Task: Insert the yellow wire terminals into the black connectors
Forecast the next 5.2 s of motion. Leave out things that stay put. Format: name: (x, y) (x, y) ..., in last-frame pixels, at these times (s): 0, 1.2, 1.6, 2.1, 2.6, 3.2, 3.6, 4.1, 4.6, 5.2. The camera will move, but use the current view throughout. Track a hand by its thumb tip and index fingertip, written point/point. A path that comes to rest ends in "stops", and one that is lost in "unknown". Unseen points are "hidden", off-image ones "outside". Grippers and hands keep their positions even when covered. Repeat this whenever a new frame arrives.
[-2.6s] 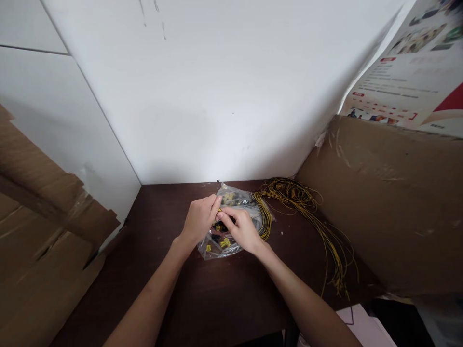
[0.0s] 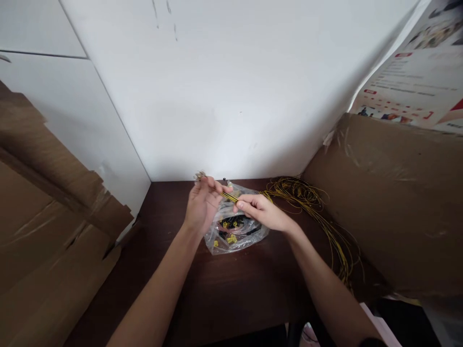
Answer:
bundle of yellow wires: (266, 198) (264, 167) (256, 177) (251, 181) stops
left hand: (206, 175)/(212, 186) (155, 178)/(164, 184) (178, 189)/(178, 188) (179, 192)/(180, 188) (182, 193)/(183, 192) (184, 195)/(184, 193) (186, 195)/(185, 192) (184, 194)/(184, 193) (184, 194)/(185, 193) (189, 198)/(190, 198)
right hand: (240, 203)/(237, 213) (290, 169)/(292, 177) (274, 181)/(275, 185) (188, 197)/(185, 195) (189, 197)/(187, 198) (189, 199)/(188, 195) (191, 199)/(190, 199) (193, 197)/(191, 197) (190, 200)/(187, 202) (187, 194)/(184, 194)

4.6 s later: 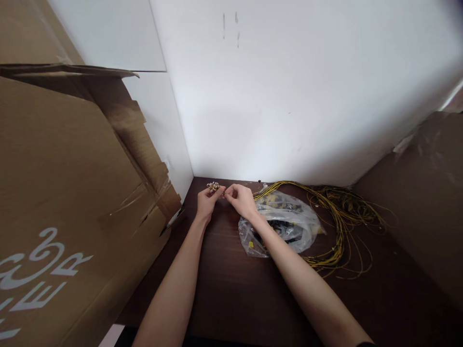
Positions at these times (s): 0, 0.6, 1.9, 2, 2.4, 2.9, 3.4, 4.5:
single yellow wire: hidden hidden (270, 170) (272, 169) (258, 177) (239, 183) (250, 186) (251, 197)
left hand: (224, 188)/(224, 187) (229, 193)/(228, 193) (218, 184)/(216, 185) (219, 185)/(213, 181) (228, 185)/(215, 169) (240, 190)/(236, 179) (234, 183)/(239, 181) (229, 184)/(232, 190)
right hand: (228, 195)/(226, 196) (227, 189)/(224, 189) (295, 153)/(293, 152) (299, 153)/(298, 152) (277, 157)/(276, 158) (241, 180)/(240, 180) (257, 188)/(252, 179) (287, 187)/(286, 182)

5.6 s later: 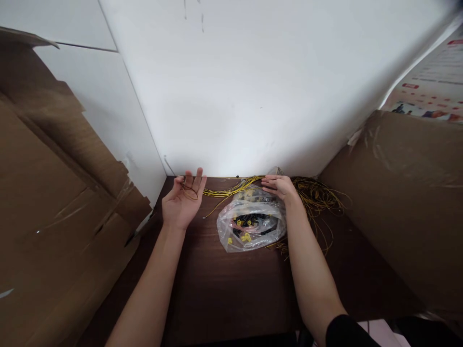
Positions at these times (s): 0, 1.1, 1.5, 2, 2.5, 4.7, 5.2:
single yellow wire: (226, 200) (224, 202) (226, 202) (223, 208) (247, 215) (307, 236) (284, 245)
left hand: (184, 177)/(191, 183) (178, 192)/(177, 194) (178, 193)/(177, 196) (178, 194)/(177, 196) (177, 182)/(182, 187) (206, 198)/(211, 201) (186, 204)/(188, 204)
right hand: (267, 182)/(266, 178) (278, 182)/(279, 179) (279, 172)/(281, 172) (282, 172)/(283, 166) (312, 166)/(309, 165) unknown

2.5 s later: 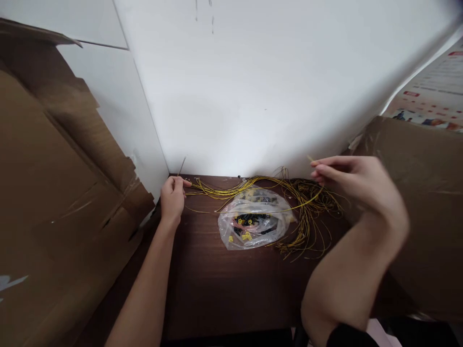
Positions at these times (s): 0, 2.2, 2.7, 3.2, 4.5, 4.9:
single yellow wire: (250, 214) (307, 236) (285, 245) (270, 262) (224, 325) (224, 323)
left hand: (181, 180)/(185, 185) (208, 196)/(213, 199) (189, 202)/(190, 202) (211, 196)/(215, 192) (250, 213)/(252, 213) (251, 215)/(252, 210)

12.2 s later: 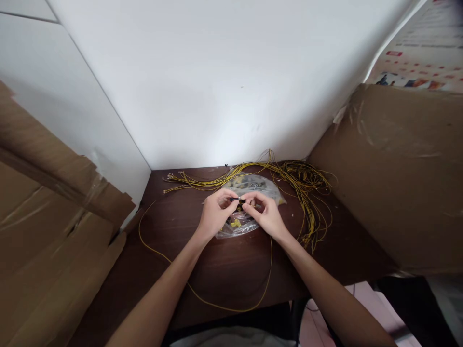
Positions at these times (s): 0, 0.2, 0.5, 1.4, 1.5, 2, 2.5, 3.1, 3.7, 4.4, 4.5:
right hand: (243, 205)/(241, 201) (243, 206)/(239, 201) (243, 204)/(241, 206) (244, 201)/(244, 203) (244, 202)/(244, 204) (244, 201)/(244, 203) (245, 201)/(244, 203) (246, 201)/(245, 204) (247, 204)/(247, 206) (245, 203)/(254, 199) (245, 203)/(254, 202)

